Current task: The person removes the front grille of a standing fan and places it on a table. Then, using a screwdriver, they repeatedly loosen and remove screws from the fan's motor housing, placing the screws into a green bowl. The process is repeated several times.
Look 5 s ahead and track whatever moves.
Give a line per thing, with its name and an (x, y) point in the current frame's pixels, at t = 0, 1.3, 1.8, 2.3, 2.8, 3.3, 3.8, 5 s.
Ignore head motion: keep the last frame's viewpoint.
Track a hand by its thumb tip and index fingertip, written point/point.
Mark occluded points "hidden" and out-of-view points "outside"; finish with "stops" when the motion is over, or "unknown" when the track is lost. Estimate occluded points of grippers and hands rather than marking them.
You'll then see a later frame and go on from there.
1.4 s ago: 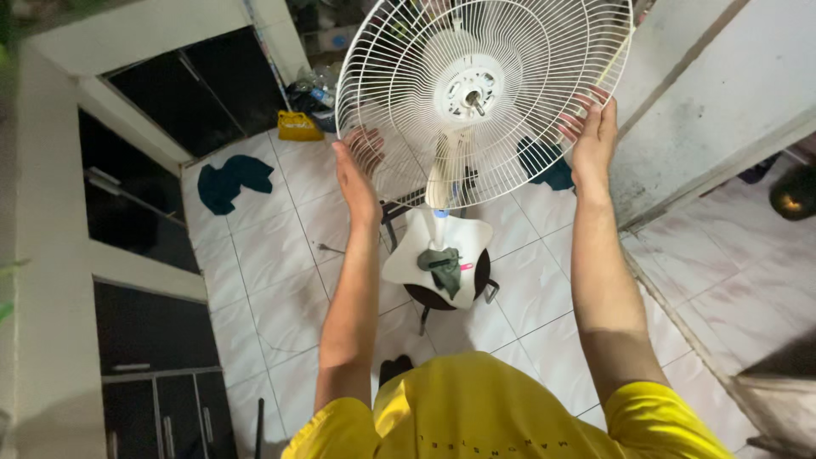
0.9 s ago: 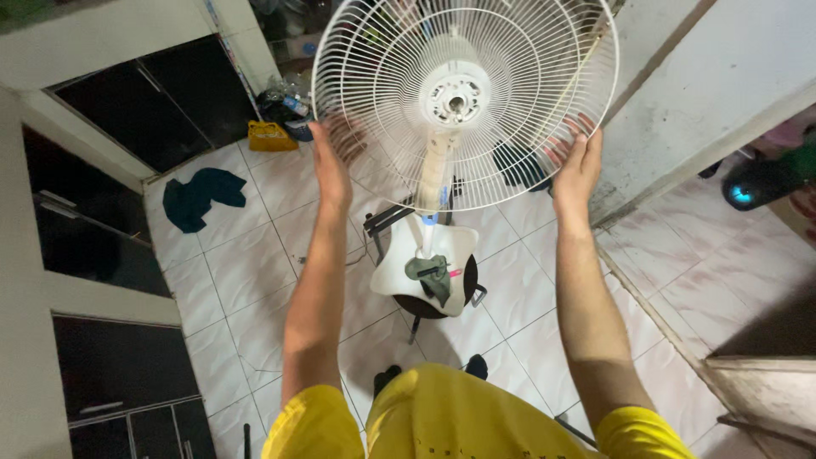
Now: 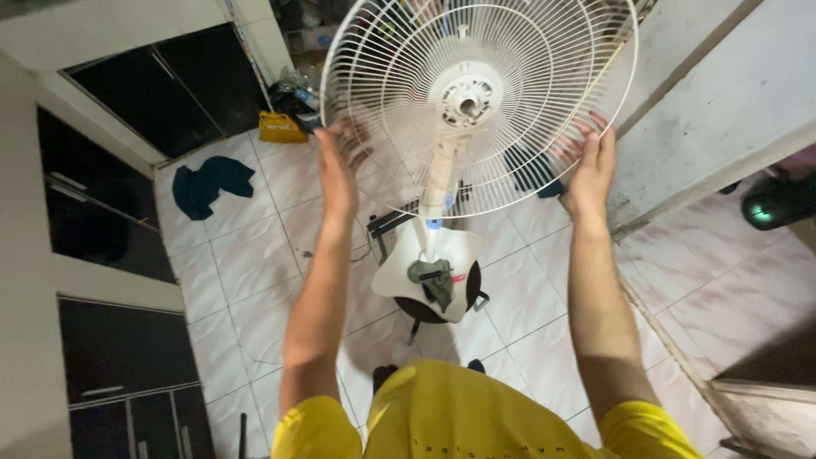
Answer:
white round wire fan grille: (472, 94) (504, 111) (485, 154) (533, 168) (537, 200) (620, 242) (611, 282) outside
left hand: (316, 136)/(347, 121) (346, 153)/(379, 135) (313, 175)/(355, 161) (361, 241)/(375, 191) (349, 252)/(375, 219) (523, 258)/(535, 215) (482, 244)/(498, 234) (602, 356)/(607, 368)
right hand: (595, 133)/(591, 114) (639, 143)/(635, 124) (645, 193)/(625, 177) (614, 216)/(603, 197) (787, 259)/(760, 237) (625, 290)/(627, 282) (752, 420)/(758, 401) outside

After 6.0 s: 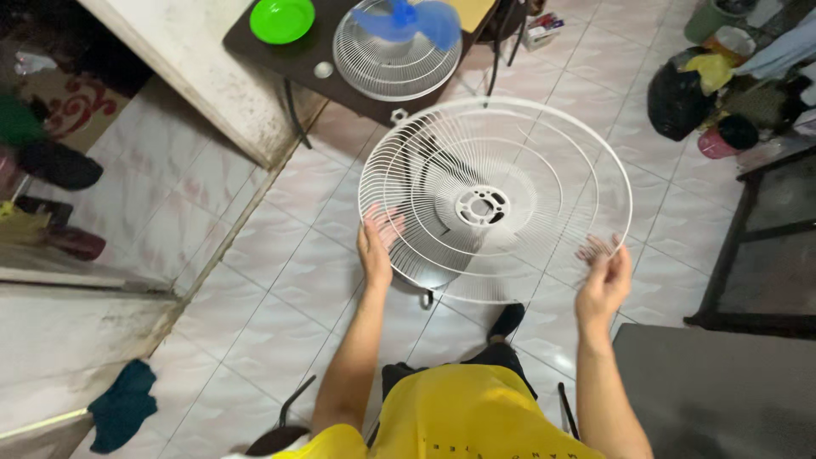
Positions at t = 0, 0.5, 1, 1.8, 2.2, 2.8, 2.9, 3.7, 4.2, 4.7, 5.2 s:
white round wire fan grille: (486, 203) (566, 149) (571, 40) outside outside outside outside outside hidden hidden hidden
left hand: (367, 220)/(377, 204) (493, 145)/(486, 136) (481, 89)/(478, 83) (461, 13)/(446, 16) (456, 31)/(447, 36) (468, 55)/(459, 58) (472, 61)/(462, 64) (568, 192)/(553, 206) (572, 288)/(569, 351) (484, 452)/outside outside
right hand: (602, 255)/(614, 237) (652, 177)/(646, 174) (677, 43)/(690, 20) outside outside outside outside (497, 132)/(479, 135) (472, 236)/(433, 240) (386, 351)/(364, 372) (261, 431)/(237, 450)

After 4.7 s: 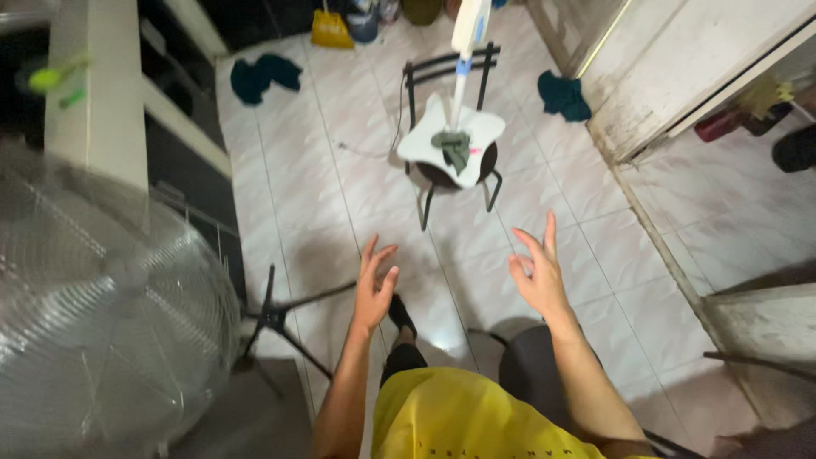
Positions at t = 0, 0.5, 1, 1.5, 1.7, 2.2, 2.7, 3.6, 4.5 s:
black-handled screwdriver: hidden hidden (464, 90) (471, 107) (475, 114) (507, 93) (597, 4) outside outside
left hand: (395, 267)/(396, 249) (434, 133)/(438, 128) (439, 119)/(435, 104) (444, 102)/(448, 104) (444, 94)/(449, 96) (447, 78)/(452, 85) outside outside outside
right hand: (515, 259)/(516, 231) (529, 142)/(534, 120) (492, 123)/(497, 106) (473, 118)/(470, 103) (476, 121)/(470, 109) (503, 104)/(510, 96) (574, 52)/(584, 39) outside outside

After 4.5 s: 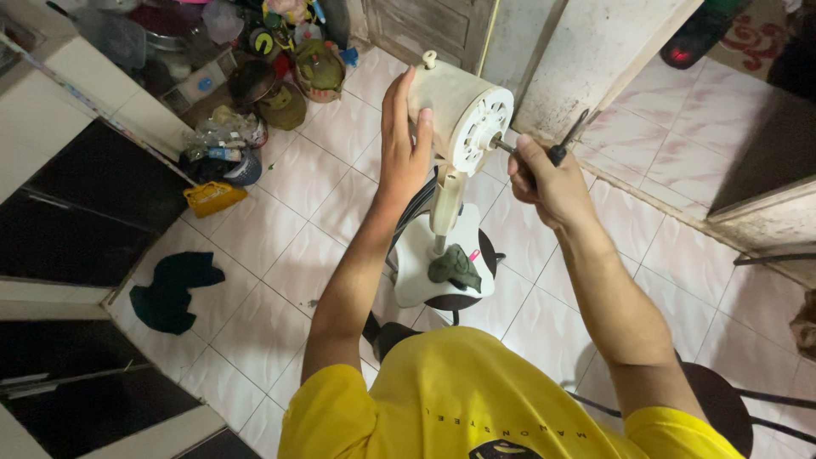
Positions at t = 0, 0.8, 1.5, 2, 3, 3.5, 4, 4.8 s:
black-handled screwdriver: (560, 149) (508, 192) (511, 182) (504, 181) (514, 176) (514, 176) (499, 172) (462, 171)
left hand: (426, 111)/(409, 71) (466, 149)/(459, 94) (472, 157)/(467, 97) (477, 157)/(466, 101) (476, 157)/(464, 98) (477, 156)/(466, 100) (468, 157)/(457, 104) (464, 166)/(454, 114)
right hand: (526, 137)/(517, 168) (513, 217)/(509, 199) (516, 200)/(515, 181) (519, 204)/(519, 175) (519, 191)/(515, 181) (516, 195)/(521, 178) (508, 198)/(526, 198) (496, 199)/(504, 183)

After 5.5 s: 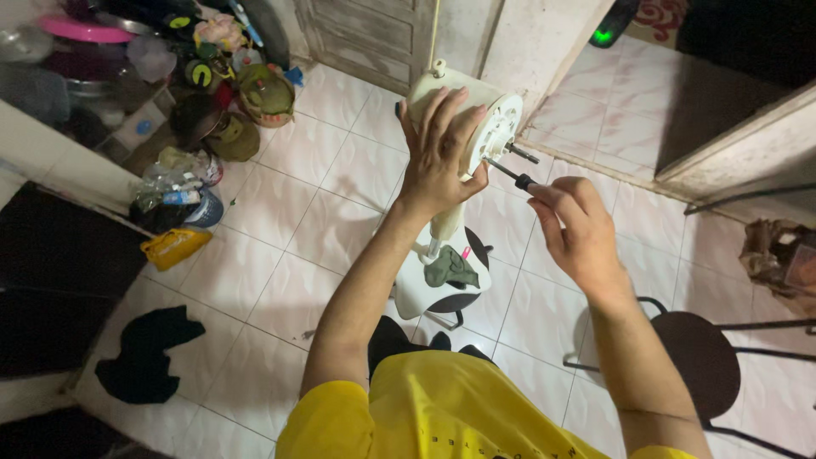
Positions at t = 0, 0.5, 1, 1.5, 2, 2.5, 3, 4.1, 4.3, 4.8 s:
right hand: (533, 201)/(539, 193) (538, 202)/(541, 189) (552, 195)/(560, 189) (557, 186)/(560, 184) (585, 165)/(566, 203) (572, 180)/(562, 199) (549, 206)/(546, 191) (554, 195)/(569, 180) (549, 212)/(568, 187) (561, 200)/(555, 190)

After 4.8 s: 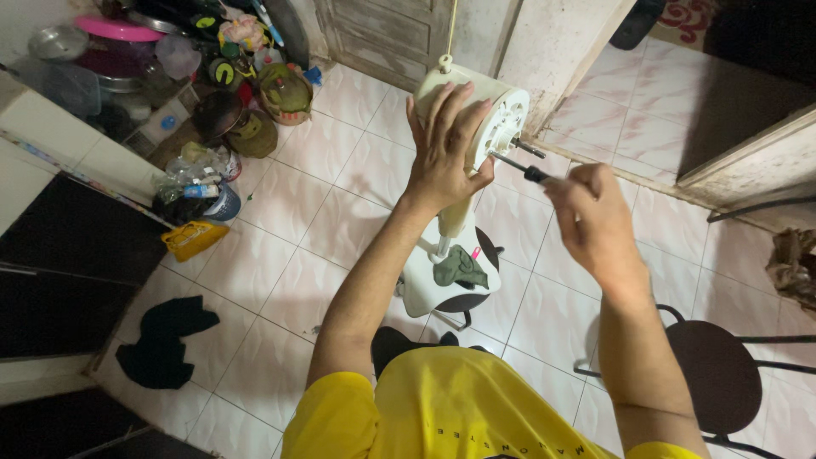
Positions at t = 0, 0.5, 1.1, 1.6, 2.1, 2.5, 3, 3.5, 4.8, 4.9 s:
black-handled screwdriver: (533, 175) (534, 175) (531, 180) (534, 177) (531, 178) (524, 181) (530, 174) (532, 174) (558, 188) (559, 189)
left hand: (492, 156)/(484, 104) (490, 156)/(482, 104) (489, 159)/(481, 106) (489, 159)/(481, 106) (486, 160)/(478, 107) (485, 158)/(478, 105) (485, 158)/(478, 103) (479, 164)/(478, 157) (488, 151)/(488, 141) (486, 153)/(487, 141)
right hand: (555, 195)/(549, 185) (553, 185)/(560, 185) (552, 182)/(557, 190) (572, 171)/(560, 201) (561, 176)/(559, 192) (541, 206)/(537, 196) (549, 196)/(555, 185) (553, 180)/(559, 188) (569, 201)/(575, 190) (571, 202)/(577, 192)

